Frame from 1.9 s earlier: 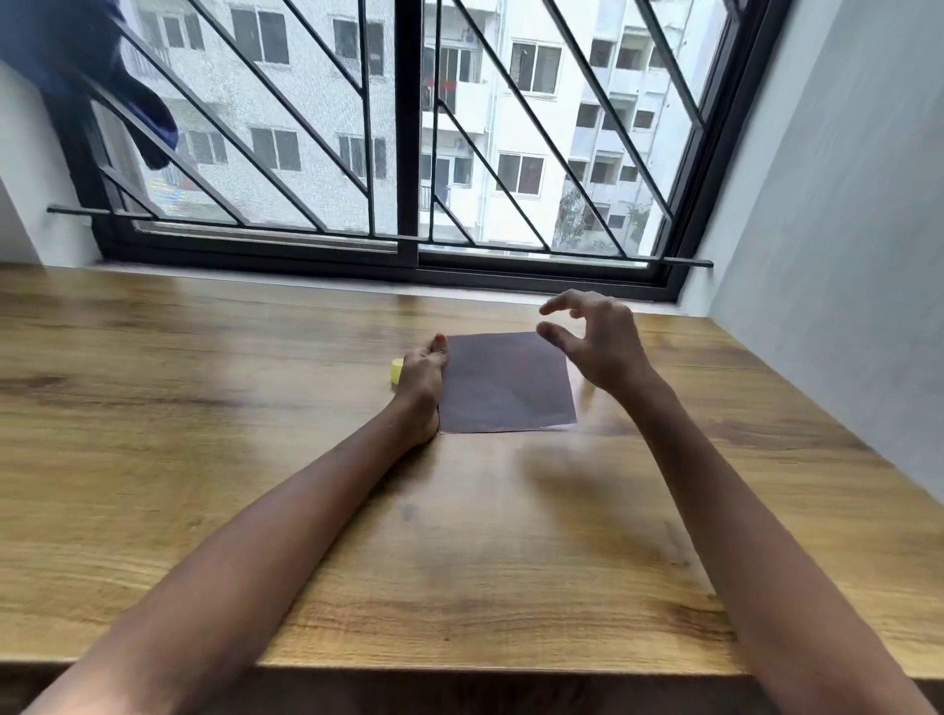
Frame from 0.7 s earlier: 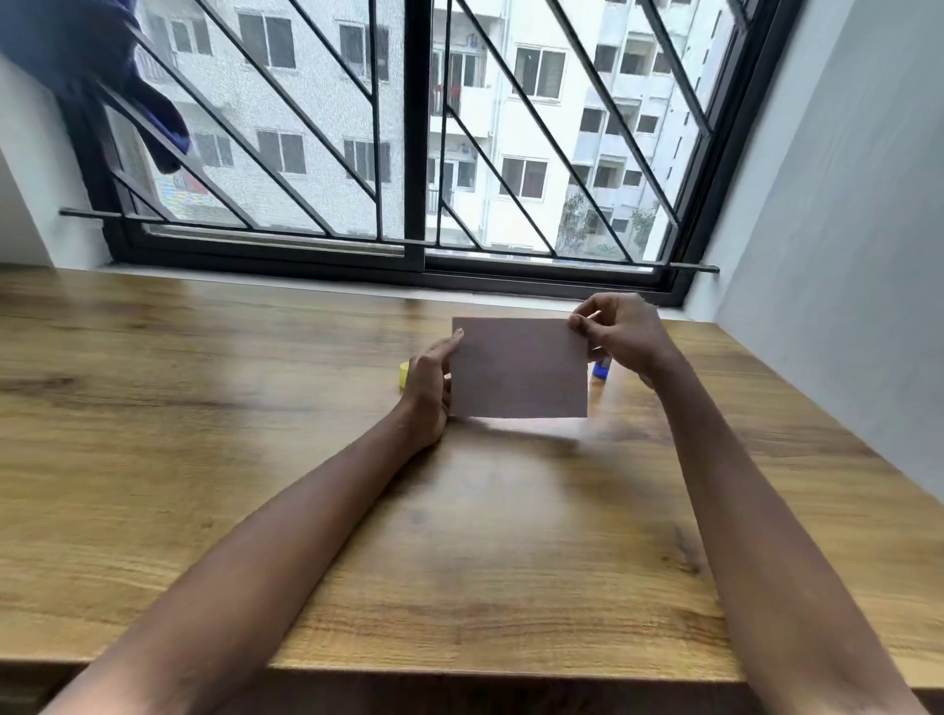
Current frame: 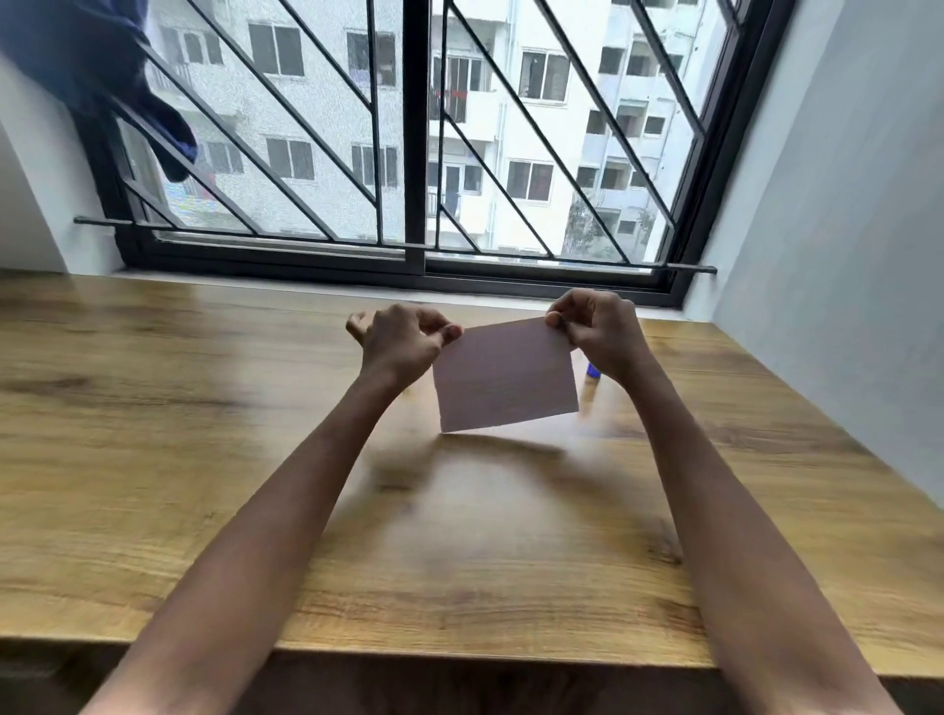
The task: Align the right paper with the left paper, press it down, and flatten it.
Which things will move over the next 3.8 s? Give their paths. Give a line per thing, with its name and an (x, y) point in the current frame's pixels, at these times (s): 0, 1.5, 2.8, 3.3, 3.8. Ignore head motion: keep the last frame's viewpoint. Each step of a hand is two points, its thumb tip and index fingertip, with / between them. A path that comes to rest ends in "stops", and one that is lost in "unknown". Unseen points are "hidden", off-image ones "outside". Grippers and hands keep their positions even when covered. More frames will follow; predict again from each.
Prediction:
folded pale purple paper: (504, 374) (516, 364) (489, 333) (526, 364) (512, 364)
left hand: (459, 316)/(454, 319) (475, 311)/(473, 300) (425, 301)/(431, 293) (482, 306)/(478, 294) (459, 309)/(459, 302)
right hand: (560, 321)/(548, 319) (479, 313)/(479, 300) (527, 287)/(526, 284) (505, 303)/(502, 307) (490, 322)/(504, 324)

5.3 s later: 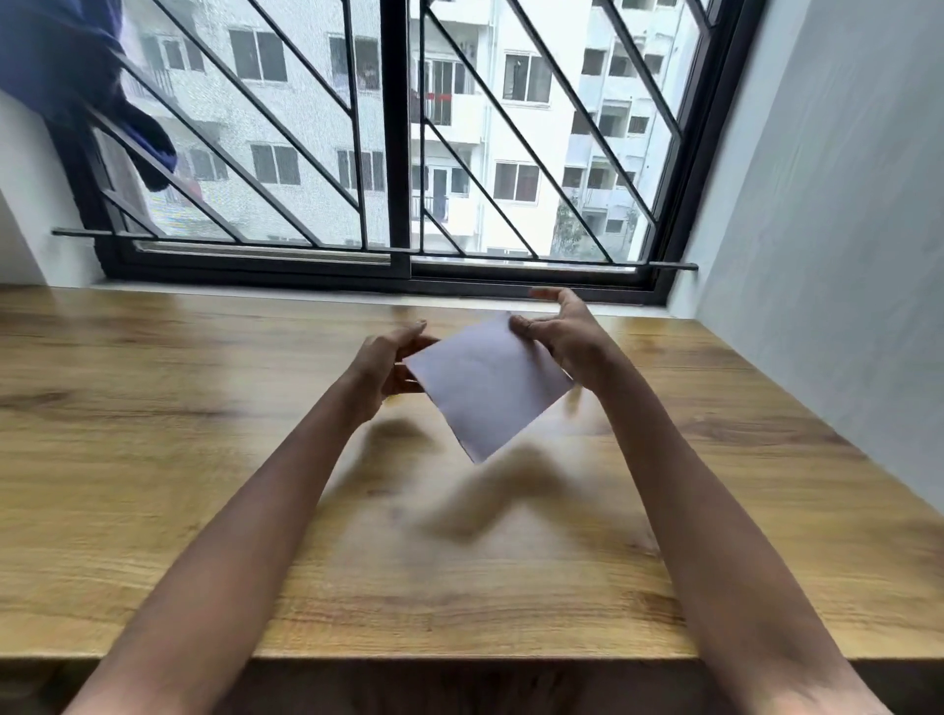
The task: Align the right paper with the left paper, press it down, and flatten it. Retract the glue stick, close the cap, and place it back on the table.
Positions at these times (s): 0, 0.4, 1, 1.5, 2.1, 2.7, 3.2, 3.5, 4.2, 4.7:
folded pale purple paper: (488, 383) (462, 441) (429, 425) (482, 368) (508, 384) (499, 400) stops
blue glue stick: (570, 355) (570, 355) (570, 355) (570, 355) (570, 355) (567, 350) (531, 357) (467, 362) (514, 334) (496, 348)
left hand: (425, 324)/(445, 348) (459, 352)/(455, 361) (440, 336)/(436, 340) (448, 345)/(439, 343) (459, 383)/(456, 371) (462, 384)/(458, 377) (469, 370)/(467, 362) (470, 360)/(486, 351) (488, 331)/(496, 327) (486, 337)/(494, 333)
right hand: (501, 322)/(524, 296) (457, 365)/(468, 317) (507, 342)/(507, 342) (534, 348)/(539, 352) (544, 377)/(569, 383) (567, 358)/(578, 354) (525, 362)/(522, 370) (475, 389)/(457, 396) (484, 361)/(473, 374) (486, 366)/(477, 378)

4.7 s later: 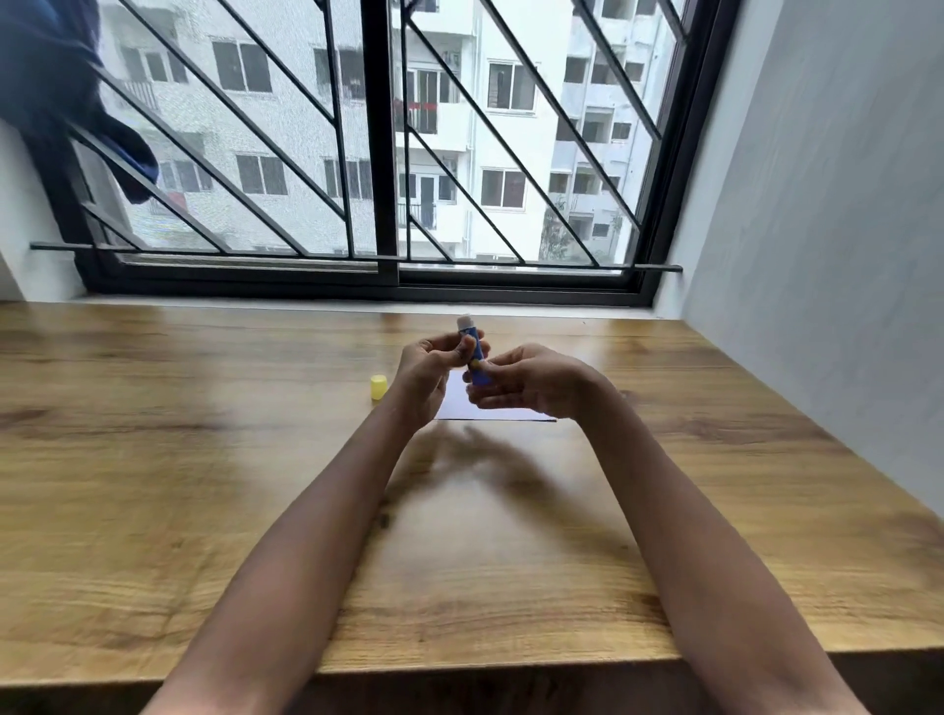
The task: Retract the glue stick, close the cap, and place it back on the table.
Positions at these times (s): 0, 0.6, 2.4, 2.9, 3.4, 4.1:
blue glue stick: (474, 351) (468, 350) hidden (454, 353) (458, 357) (455, 362)
yellow glue cap: (379, 386) (379, 386) hidden (468, 289) (465, 316) (447, 324)

